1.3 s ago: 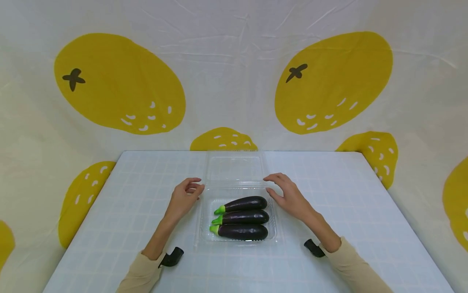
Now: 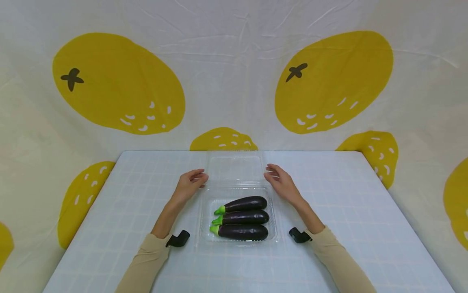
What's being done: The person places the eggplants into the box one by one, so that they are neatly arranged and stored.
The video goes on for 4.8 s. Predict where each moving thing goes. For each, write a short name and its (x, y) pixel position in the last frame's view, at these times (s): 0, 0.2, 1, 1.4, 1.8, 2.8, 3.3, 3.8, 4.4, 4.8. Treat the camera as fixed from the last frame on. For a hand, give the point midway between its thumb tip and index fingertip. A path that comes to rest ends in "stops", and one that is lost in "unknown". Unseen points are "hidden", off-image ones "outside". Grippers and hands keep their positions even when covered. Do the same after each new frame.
clear plastic clamshell box lid: (235, 167) (235, 164) (239, 153) (240, 152) (241, 155) (241, 170) (242, 182) (242, 192) (242, 199) (242, 200)
left hand: (204, 175) (203, 173) (205, 168) (204, 169) (203, 169) (200, 179) (199, 183) (201, 188) (203, 192) (204, 192)
right hand: (266, 171) (267, 169) (273, 163) (275, 163) (276, 167) (281, 182) (283, 188) (282, 191) (279, 197) (279, 197)

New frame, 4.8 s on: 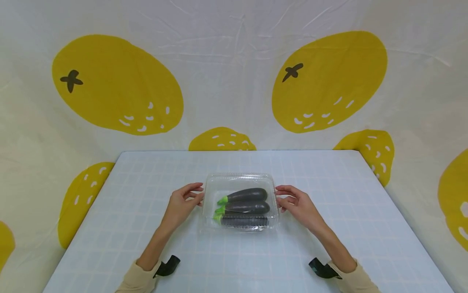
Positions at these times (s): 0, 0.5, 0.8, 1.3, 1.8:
left hand: (202, 191) (201, 194) (201, 201) (199, 213) (201, 228)
right hand: (276, 195) (277, 199) (278, 207) (280, 224) (278, 235)

